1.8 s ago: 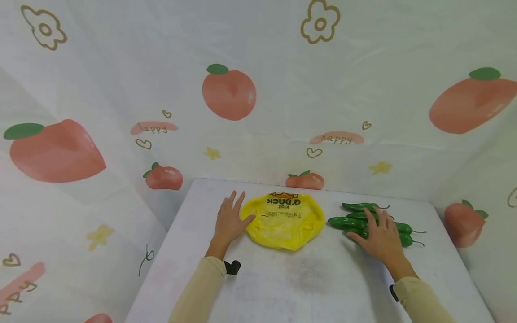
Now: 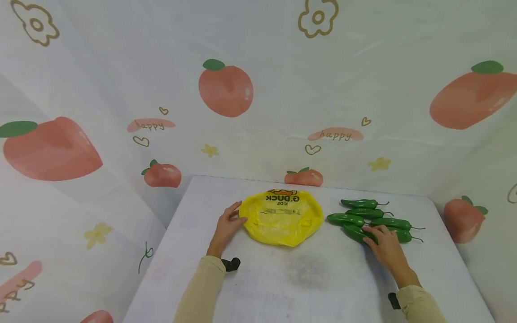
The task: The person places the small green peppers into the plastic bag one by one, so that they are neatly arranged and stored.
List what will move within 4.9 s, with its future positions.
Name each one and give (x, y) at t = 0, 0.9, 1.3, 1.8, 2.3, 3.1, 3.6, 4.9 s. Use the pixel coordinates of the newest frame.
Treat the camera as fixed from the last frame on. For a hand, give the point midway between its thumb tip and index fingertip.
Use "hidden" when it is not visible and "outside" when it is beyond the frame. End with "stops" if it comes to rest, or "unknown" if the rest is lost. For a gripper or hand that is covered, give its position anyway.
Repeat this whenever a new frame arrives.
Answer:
small green pepper: (359, 233) (358, 234) (362, 231) (361, 223) (349, 214) (332, 205) (321, 202) (294, 198)
right hand: (364, 236) (365, 236) (367, 234) (365, 224) (354, 215) (337, 205) (324, 202) (296, 199)

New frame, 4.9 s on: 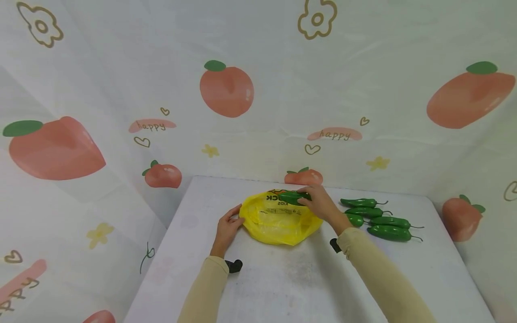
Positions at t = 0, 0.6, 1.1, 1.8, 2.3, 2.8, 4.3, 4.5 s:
small green pepper: (294, 197) (283, 201) (278, 203) (275, 206) stops
right hand: (296, 198) (286, 199) (282, 202) (279, 204) (278, 205) (278, 203) (296, 200) (300, 201)

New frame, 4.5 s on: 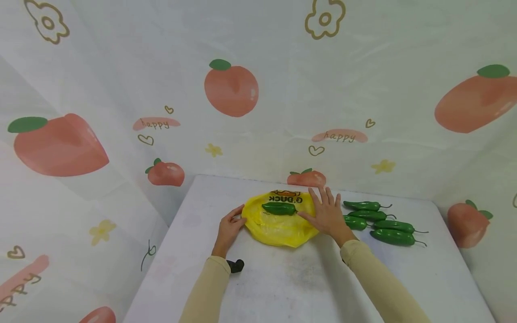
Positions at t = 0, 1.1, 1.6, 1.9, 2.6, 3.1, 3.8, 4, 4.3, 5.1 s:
small green pepper: (351, 223) (351, 223) (351, 223) (351, 223) (346, 221) (346, 220) (344, 217) (345, 214) (345, 212) (340, 205)
right hand: (303, 202) (328, 209) (338, 214) (342, 217) (343, 219) (345, 221) (346, 217) (348, 215) (348, 212) (343, 205)

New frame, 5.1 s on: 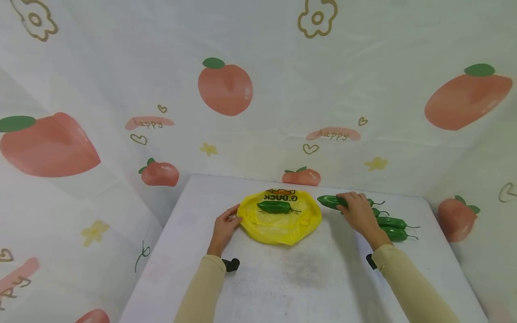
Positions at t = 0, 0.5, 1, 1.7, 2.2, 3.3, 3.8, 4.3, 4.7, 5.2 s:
small green pepper: (334, 203) (325, 200) (315, 199) (295, 201) (282, 204) (271, 211) stops
right hand: (337, 203) (327, 199) (316, 199) (296, 202) (285, 203) (272, 212) (271, 212) (272, 212) (271, 210) (273, 202)

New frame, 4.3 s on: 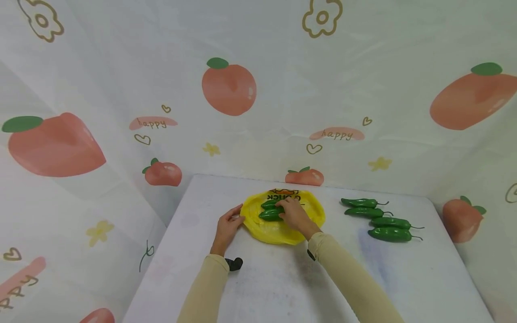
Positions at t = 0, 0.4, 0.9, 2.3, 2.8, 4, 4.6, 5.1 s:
right hand: (275, 212) (275, 210) (276, 202) (305, 201) (315, 202) (345, 212) (357, 222) (371, 231)

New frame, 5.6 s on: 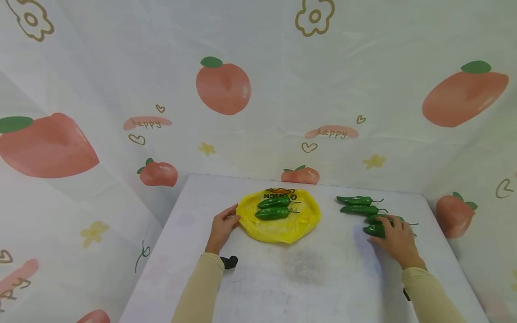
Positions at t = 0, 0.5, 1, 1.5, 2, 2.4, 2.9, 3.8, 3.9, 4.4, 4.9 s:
small green pepper: (384, 231) (382, 231) (381, 232) (377, 231) (369, 223) (360, 216) (347, 213) (321, 210) (319, 210) (307, 212) (297, 215)
right hand: (374, 231) (379, 232) (381, 234) (379, 234) (370, 225) (361, 218) (348, 214) (322, 211) (319, 211) (308, 214) (296, 217)

